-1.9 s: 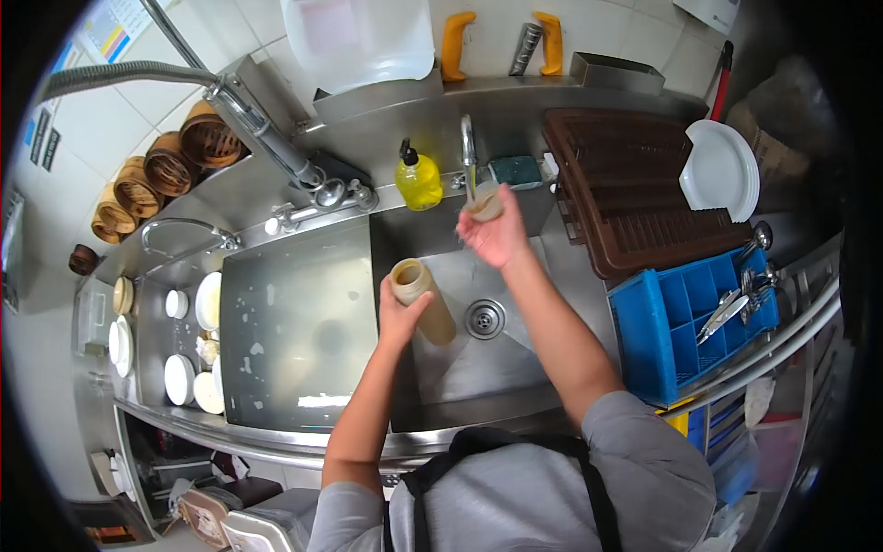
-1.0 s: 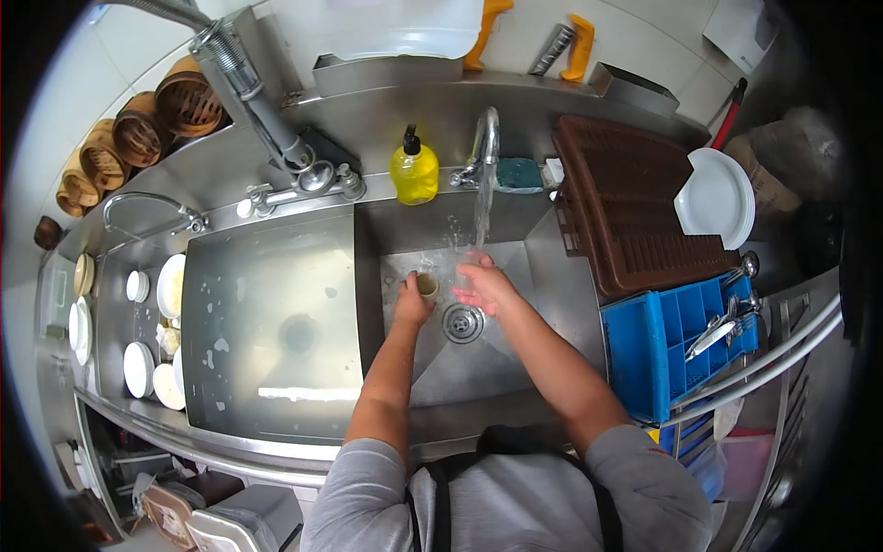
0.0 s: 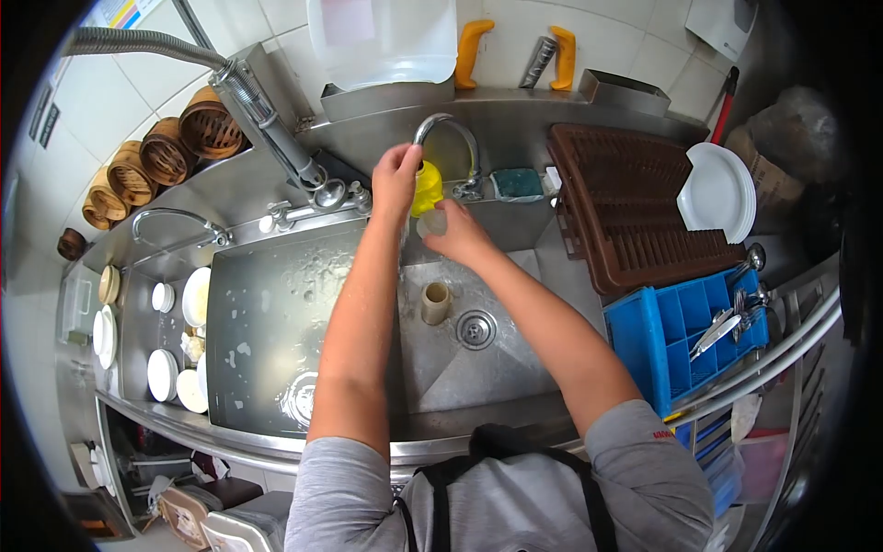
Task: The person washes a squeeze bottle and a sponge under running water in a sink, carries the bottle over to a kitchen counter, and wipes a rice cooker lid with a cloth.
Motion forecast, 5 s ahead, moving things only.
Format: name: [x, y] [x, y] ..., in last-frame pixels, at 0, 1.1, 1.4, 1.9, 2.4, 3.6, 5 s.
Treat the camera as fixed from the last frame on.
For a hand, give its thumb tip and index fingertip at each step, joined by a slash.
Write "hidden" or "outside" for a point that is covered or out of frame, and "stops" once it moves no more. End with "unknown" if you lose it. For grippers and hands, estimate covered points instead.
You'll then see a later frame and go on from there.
translucent bottle cap: [432, 224] [410, 209] [423, 218] [425, 215] [427, 213] [407, 230] [435, 296]
green and silver sponge: [516, 184] [516, 184] [516, 184] [516, 184] [507, 182] [400, 187] [416, 261]
left hand: [416, 150]/[415, 151] [419, 225]/[395, 203] [422, 204]/[428, 216] [402, 193]/[427, 195] [408, 198]/[425, 198] [398, 189]/[408, 198] [426, 261]/[451, 253]
right hand: [429, 239]/[439, 203] [428, 219]/[422, 198] [413, 182]/[404, 178] [401, 194]/[400, 192] [515, 194]/[512, 173] [397, 146]/[415, 159] [415, 250]/[415, 212]

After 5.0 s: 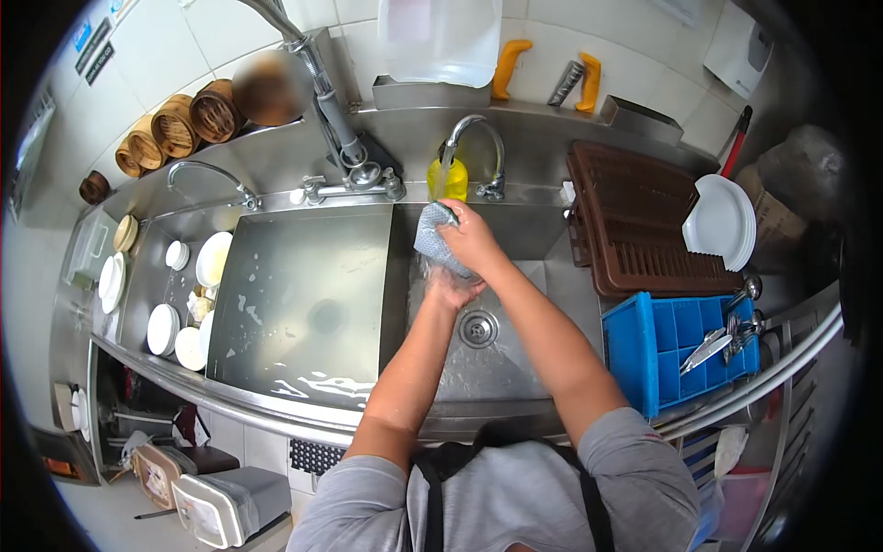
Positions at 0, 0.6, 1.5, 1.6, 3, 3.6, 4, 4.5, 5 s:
translucent bottle cap: [448, 277] hidden hidden hidden [451, 209] [446, 196] [442, 196] [449, 185] [415, 199]
green and silver sponge: [439, 236] [457, 228] [424, 189] [447, 164] [440, 160] [451, 220] [450, 216] [445, 203] [440, 190]
left hand: [445, 243]/[469, 240] [439, 202]/[452, 202] [427, 175]/[440, 172] [443, 177]/[450, 172] [435, 182]/[451, 178] [427, 177]/[456, 179] [428, 166]/[446, 170] [456, 185]/[455, 172] [395, 190]/[417, 181]
right hand: [439, 228]/[444, 196] [457, 230]/[453, 220] [421, 196]/[433, 162] [436, 177]/[443, 153] [434, 167]/[443, 156] [451, 235]/[447, 204] [444, 224]/[439, 189] [452, 183]/[437, 182] [443, 179]/[442, 156]

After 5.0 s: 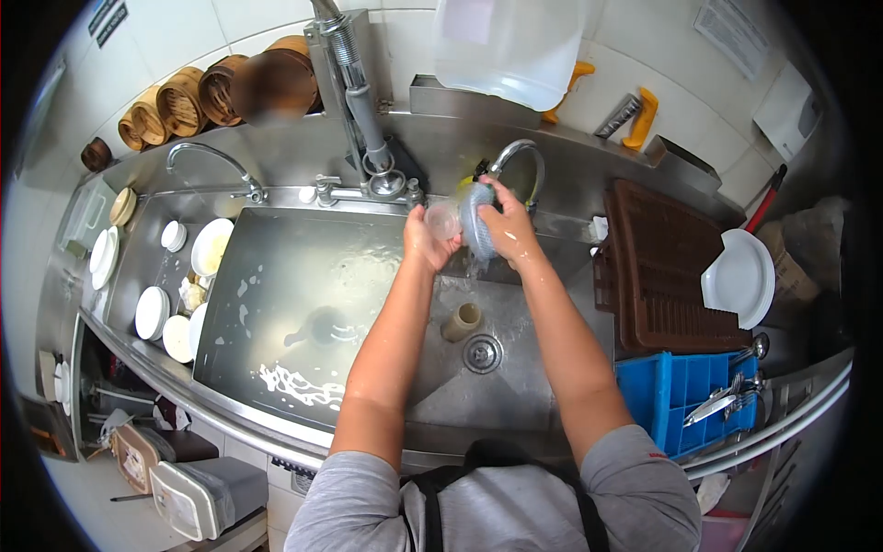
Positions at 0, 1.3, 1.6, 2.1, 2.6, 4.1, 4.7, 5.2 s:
translucent squeeze bottle: [462, 322] [462, 322] [462, 322] [462, 322] [462, 322] [500, 340] [452, 297] [476, 328]
translucent bottle cap: [443, 221] hidden hidden hidden [368, 291] [326, 351] stops
green and silver sponge: [477, 221] [499, 255] [484, 243] [473, 233] [493, 233] [492, 261] [509, 254] [498, 261]
chrome gooseneck faucet spout: [521, 146] [543, 167] stops
left hand: [421, 208]/[447, 201] [485, 236]/[495, 238] [487, 237]/[504, 239] [506, 246]/[503, 243] [365, 280]/[359, 270] [464, 307]/[492, 320] [483, 299]/[458, 272] [482, 274]/[490, 267]
right hand: [481, 207]/[482, 179] [503, 254]/[505, 217] [474, 254]/[486, 207] [476, 225]/[476, 208] [486, 232]/[491, 209] [483, 270]/[483, 229] [503, 264]/[503, 214] [491, 269]/[486, 234]

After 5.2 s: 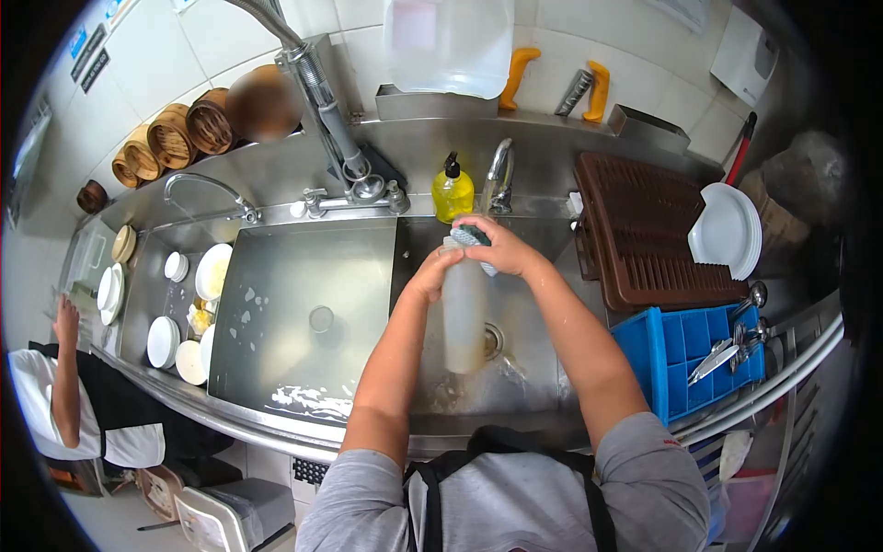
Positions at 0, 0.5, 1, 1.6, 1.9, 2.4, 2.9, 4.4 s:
translucent squeeze bottle: [462, 306] [470, 284] [470, 296] [482, 285] [459, 279] [465, 297] [469, 293] [478, 312]
green and silver sponge: [473, 241] [474, 198] [472, 204] [475, 210] [445, 254] [469, 209] [465, 205] [472, 203]
left hand: [461, 255]/[470, 250] [472, 250]/[473, 234] [470, 250]/[467, 256] [455, 246]/[481, 251] [429, 231]/[464, 234] [458, 248]/[476, 252] [468, 256]/[481, 248] [463, 267]/[468, 278]
right hand: [468, 249]/[460, 218] [461, 201]/[465, 194] [463, 214]/[474, 193] [472, 204]/[479, 186] [448, 291]/[430, 264] [463, 219]/[457, 198] [455, 212]/[458, 194] [478, 217]/[469, 183]

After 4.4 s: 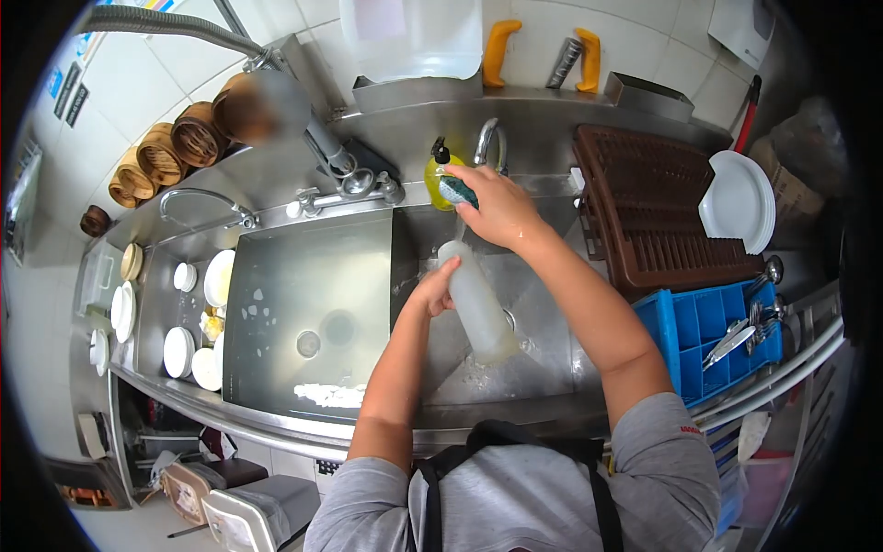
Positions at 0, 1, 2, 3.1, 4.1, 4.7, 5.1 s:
translucent squeeze bottle: [477, 304] [479, 278] [466, 275] [432, 209] [467, 278] [458, 268] [470, 257]
green and silver sponge: [458, 192] [457, 244] [476, 190] [500, 255] [535, 172] stops
left hand: [460, 256]/[468, 266] [440, 213]/[474, 213] [472, 235]/[468, 214] [428, 191]/[396, 181] [479, 242]/[469, 238] [480, 244]/[454, 216] [475, 254]/[470, 233]
right hand: [465, 206]/[453, 170] [454, 243]/[450, 227] [459, 196]/[464, 189] [503, 226]/[496, 220] [482, 217]/[475, 207] [456, 207]/[459, 192] [471, 186]/[464, 178]

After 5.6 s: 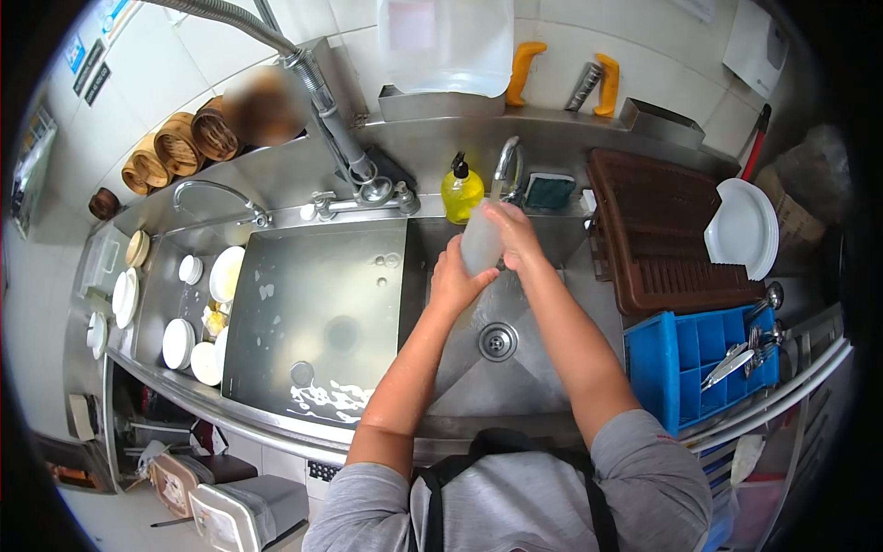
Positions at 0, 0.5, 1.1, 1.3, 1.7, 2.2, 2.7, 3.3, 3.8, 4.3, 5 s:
translucent squeeze bottle: [480, 244] [457, 244] [469, 252] [488, 253] [466, 231] [461, 269] [480, 237] [526, 219] [514, 271] [494, 275] [467, 242]
left hand: [489, 272]/[460, 239] [411, 242]/[396, 236] [482, 240]/[463, 198] [495, 236]/[476, 203] [480, 231]/[459, 200] [421, 304]/[420, 287] [413, 287]/[418, 285] [472, 261]/[476, 261] [455, 231]/[494, 229] [452, 228]/[484, 229] [419, 267]/[453, 275]
right hand: [485, 207]/[484, 204] [526, 218]/[496, 215] [483, 190]/[476, 190] [488, 187]/[479, 187] [480, 209]/[475, 207] [484, 225]/[499, 214] [479, 216]/[497, 184] [469, 246]/[461, 235] [472, 243]/[477, 205] [468, 235]/[505, 194] [501, 198]/[507, 189]

